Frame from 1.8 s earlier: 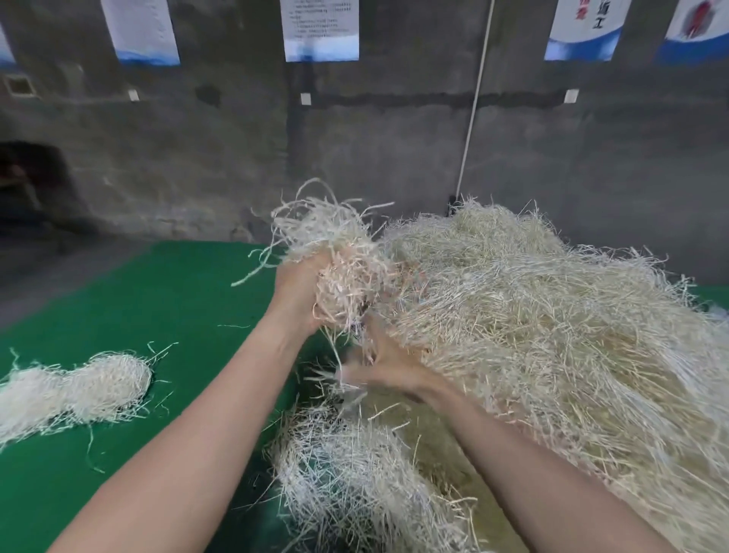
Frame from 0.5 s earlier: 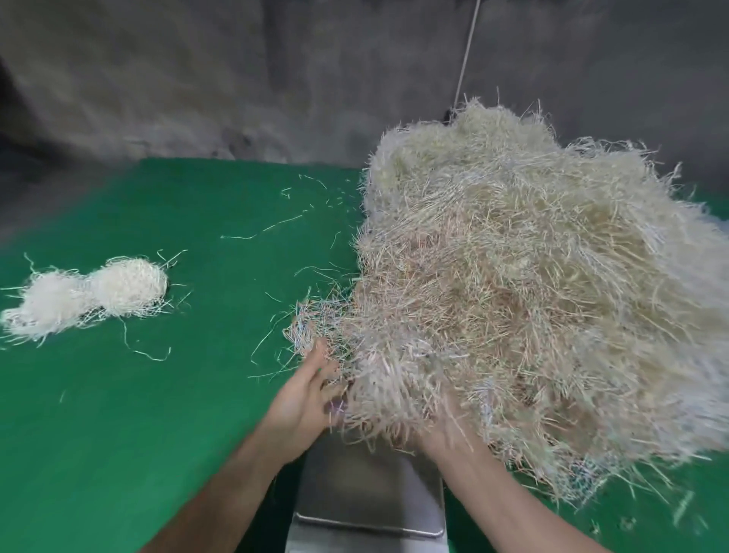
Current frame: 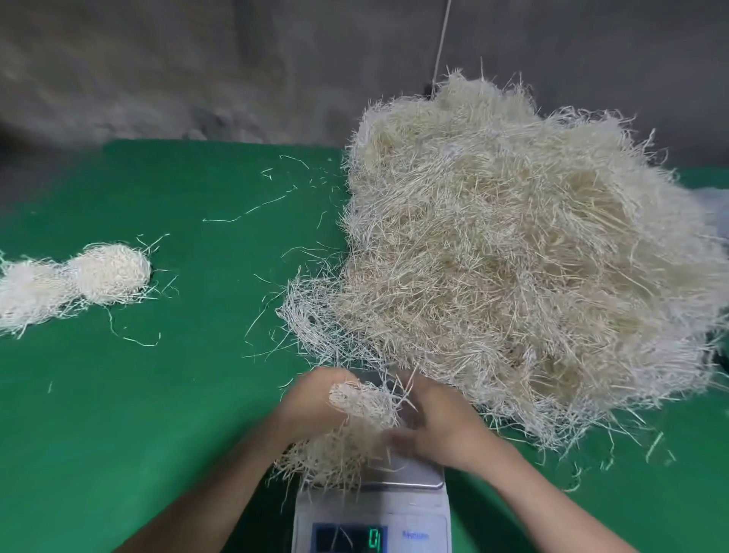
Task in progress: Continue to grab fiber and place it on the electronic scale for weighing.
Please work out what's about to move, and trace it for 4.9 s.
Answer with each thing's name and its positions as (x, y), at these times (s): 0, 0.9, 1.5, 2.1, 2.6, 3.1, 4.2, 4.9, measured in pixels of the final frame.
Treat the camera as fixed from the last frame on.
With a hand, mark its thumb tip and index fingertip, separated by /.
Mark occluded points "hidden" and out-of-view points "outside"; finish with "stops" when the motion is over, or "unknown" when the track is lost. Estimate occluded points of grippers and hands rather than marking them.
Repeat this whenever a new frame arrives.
bundle of pale fiber: (347, 431) (369, 422) stops
small tuft of pale fiber: hidden hidden hidden hidden hidden hidden (345, 213) (303, 205)
left hand: (346, 410)/(367, 390) (347, 400)/(351, 368) (315, 341)/(333, 331) (328, 343)/(339, 335) (347, 324)/(356, 318) (367, 265)/(375, 256) (317, 186)/(313, 192) (265, 132)/(286, 148)
right hand: (375, 433)/(386, 380) (394, 416)/(389, 354) (440, 348)/(406, 330) (424, 346)/(398, 334) (436, 318)/(416, 304) (420, 292)/(405, 272) (443, 287)/(450, 265) (353, 293)/(352, 249)

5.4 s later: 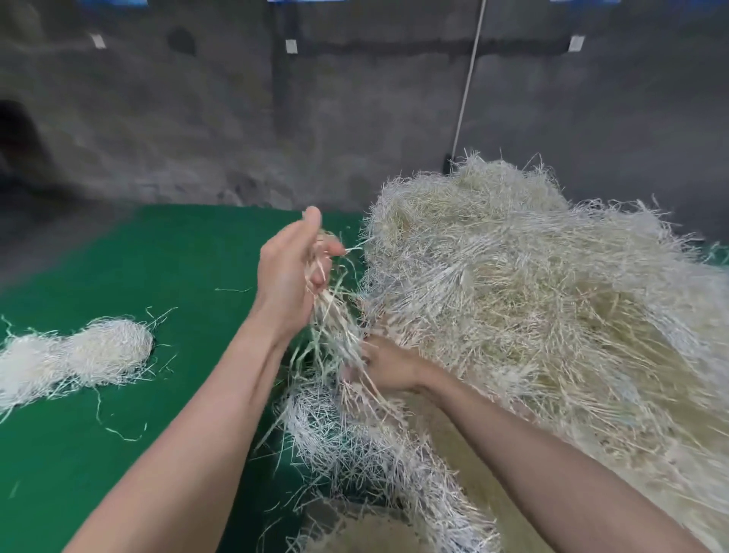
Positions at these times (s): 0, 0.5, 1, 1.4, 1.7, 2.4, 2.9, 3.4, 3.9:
bundle of pale fiber: (364, 535) (364, 535) (364, 535) (364, 535) (364, 535) (364, 535) outside (363, 536) (345, 425)
small tuft of pale fiber: (330, 308) (317, 262) (379, 277) (357, 348) (345, 301) (381, 489) outside hidden hidden
left hand: (319, 209)/(336, 244) (304, 246)/(308, 246) (367, 275)/(389, 272) (335, 309)/(346, 323) (292, 355)/(348, 375) (383, 465)/(382, 427) outside/(337, 523) (318, 519)/(303, 474) (317, 414)/(335, 413)
right hand: (345, 371)/(344, 373) (420, 399)/(423, 392) (337, 254)/(367, 207) (369, 281)/(357, 292) (398, 232)/(377, 255) (395, 493)/(398, 476) outside/(364, 540) outside/(379, 535) outside/(298, 525)

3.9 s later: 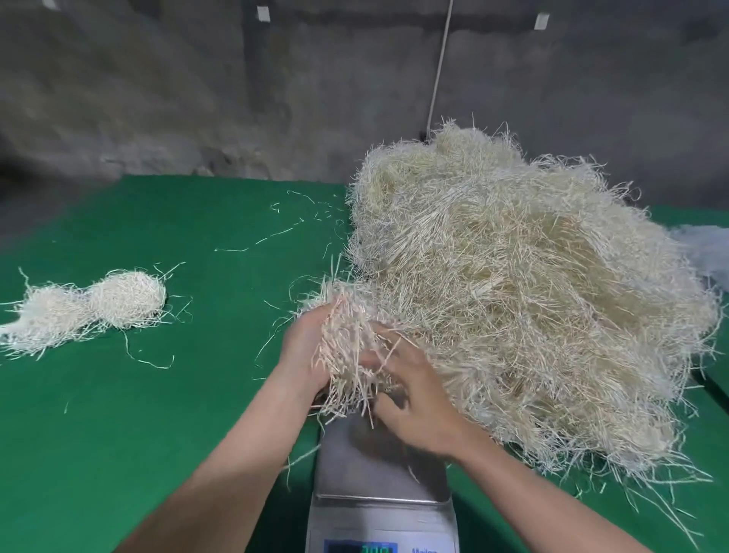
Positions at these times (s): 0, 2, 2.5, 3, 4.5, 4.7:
bundle of pale fiber: (349, 348) hidden hidden (374, 332) (375, 326) (384, 311)
left hand: (342, 303)/(353, 309) (351, 251)/(369, 272) unknown

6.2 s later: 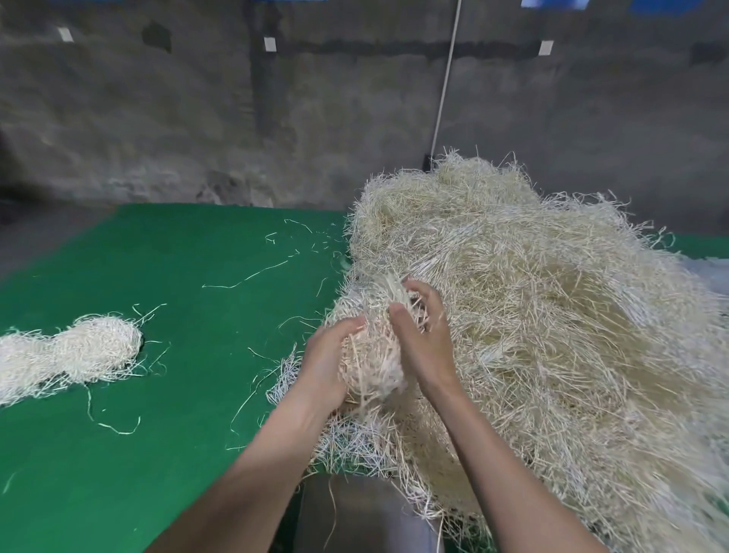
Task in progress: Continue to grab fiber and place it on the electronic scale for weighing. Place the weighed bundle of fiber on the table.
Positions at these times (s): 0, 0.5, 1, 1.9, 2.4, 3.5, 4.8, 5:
bundle of pale fiber: (371, 342) (348, 370) (393, 380) (356, 368) (386, 359) hidden hidden (35, 411)
right hand: (382, 305)/(391, 281) (354, 335)/(342, 355) (395, 319)/(405, 304) (348, 374)/(356, 371) (417, 316)/(437, 319) unknown

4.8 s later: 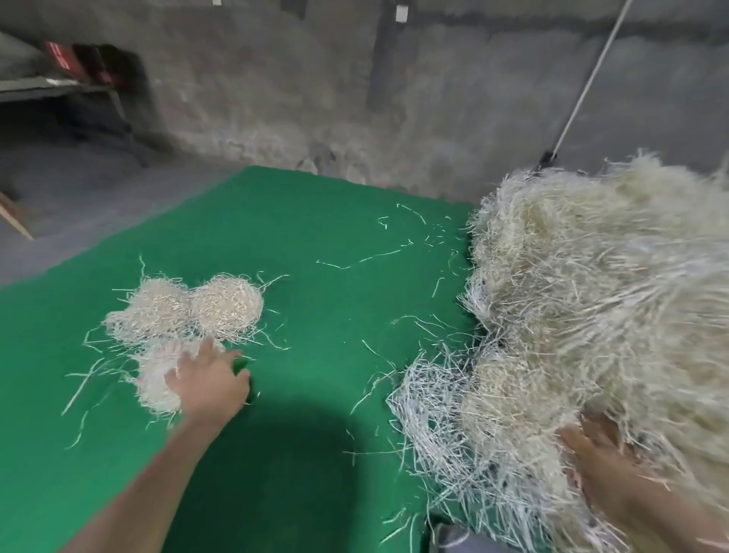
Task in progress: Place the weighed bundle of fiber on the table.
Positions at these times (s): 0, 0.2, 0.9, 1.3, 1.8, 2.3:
loose handful of pale fiber: hidden hidden outside outside outside (714, 235)

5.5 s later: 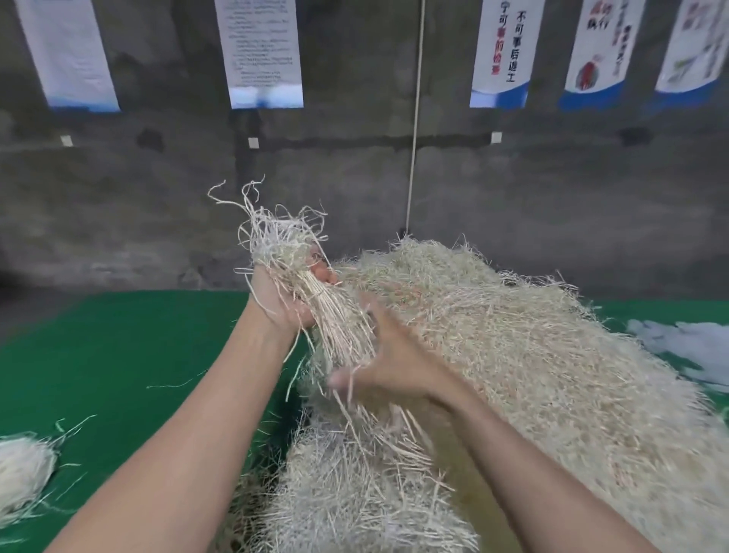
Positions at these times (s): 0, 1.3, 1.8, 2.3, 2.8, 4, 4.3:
loose handful of pale fiber: (298, 268) (308, 275) (363, 277) (386, 321) (332, 334) (354, 305) (372, 326)
left hand: (293, 246)/(305, 253) (304, 260)/(320, 254) (363, 287)/(375, 277) (365, 333)/(299, 267) (309, 302)/(329, 296) (356, 296)/(371, 293) (378, 299)/(393, 307)
right hand: (326, 383)/(348, 302) (461, 444)/(440, 408) (342, 320)/(397, 219) (388, 319)/(385, 292) (354, 423)/(369, 336) (416, 417)/(419, 376) (428, 414)/(429, 393)

